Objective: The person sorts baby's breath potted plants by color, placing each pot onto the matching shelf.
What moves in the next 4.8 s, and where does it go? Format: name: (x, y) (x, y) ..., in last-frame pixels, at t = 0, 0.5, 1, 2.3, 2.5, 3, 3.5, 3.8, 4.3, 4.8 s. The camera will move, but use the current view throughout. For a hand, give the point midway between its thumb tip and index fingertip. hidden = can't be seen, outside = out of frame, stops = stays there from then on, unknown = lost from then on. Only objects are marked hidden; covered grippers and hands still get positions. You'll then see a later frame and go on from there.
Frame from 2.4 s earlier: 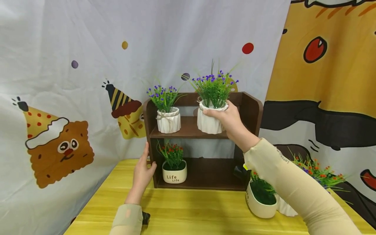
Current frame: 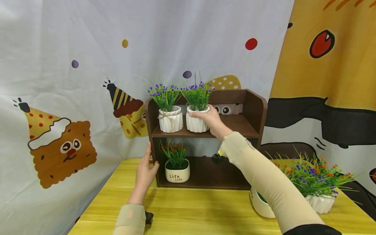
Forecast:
orange flowers in cream Life pot: (260, 200) (260, 200) (260, 200) (260, 200) (260, 200) (260, 200) (260, 200) (260, 200) (276, 196) (272, 193)

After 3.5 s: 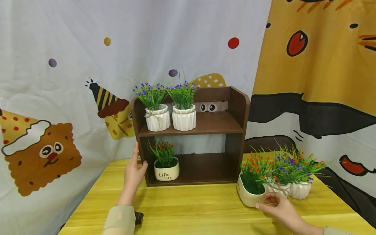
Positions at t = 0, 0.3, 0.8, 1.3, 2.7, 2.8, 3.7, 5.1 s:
orange flowers in cream Life pot: (252, 183) (252, 183) (252, 183) (250, 182) (243, 180) (241, 180) (219, 182) (198, 168)
right hand: (262, 201) (264, 194) (257, 191) (253, 189) (247, 189) (244, 189) (221, 190) (202, 174)

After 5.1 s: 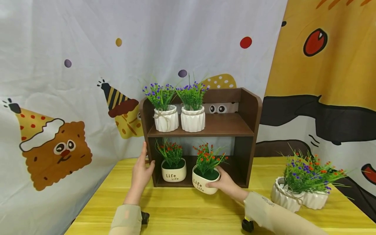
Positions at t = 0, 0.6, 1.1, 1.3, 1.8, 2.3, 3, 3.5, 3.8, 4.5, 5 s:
orange flowers in cream Life pot: (206, 172) (205, 169) (205, 168) (205, 166) (203, 163) (201, 162) stops
right hand: (210, 176) (208, 173) (211, 171) (213, 169) (210, 166) (208, 165) (211, 165) (228, 176) (244, 188) (298, 206) (305, 194)

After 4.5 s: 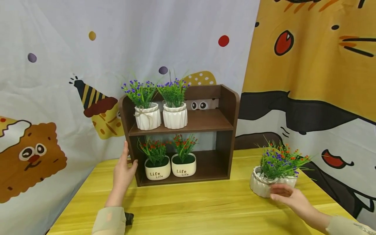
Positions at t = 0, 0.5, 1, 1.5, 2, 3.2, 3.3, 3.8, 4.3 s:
purple flowers in white ribbed pot with twine: (267, 174) (267, 174) (267, 175) (265, 174) (265, 173) (263, 167) (263, 165) (264, 159) (264, 153)
right hand: (273, 192) (278, 180) (268, 174) (264, 171) (265, 169) (263, 164) (264, 163) (264, 158) (262, 153)

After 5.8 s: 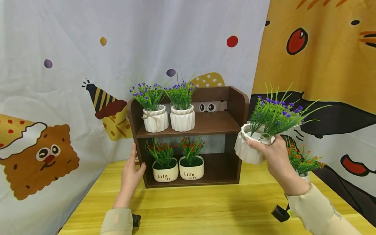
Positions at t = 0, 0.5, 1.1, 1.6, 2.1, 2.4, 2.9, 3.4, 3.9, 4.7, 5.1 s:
purple flowers in white ribbed pot with twine: (258, 133) (248, 121) (233, 101) (224, 95) (217, 96) (213, 97) (214, 101) (212, 104) (210, 106) stops
right hand: (255, 135) (244, 122) (229, 99) (219, 94) (217, 93) (212, 95) (213, 99) (213, 101) (209, 103) (210, 104) (215, 105)

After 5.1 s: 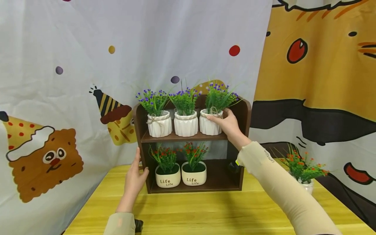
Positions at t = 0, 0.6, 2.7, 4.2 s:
orange flowers in white ribbed pot: (303, 179) (303, 179) (303, 179) (296, 172)
right hand: (218, 111) (241, 118) unknown

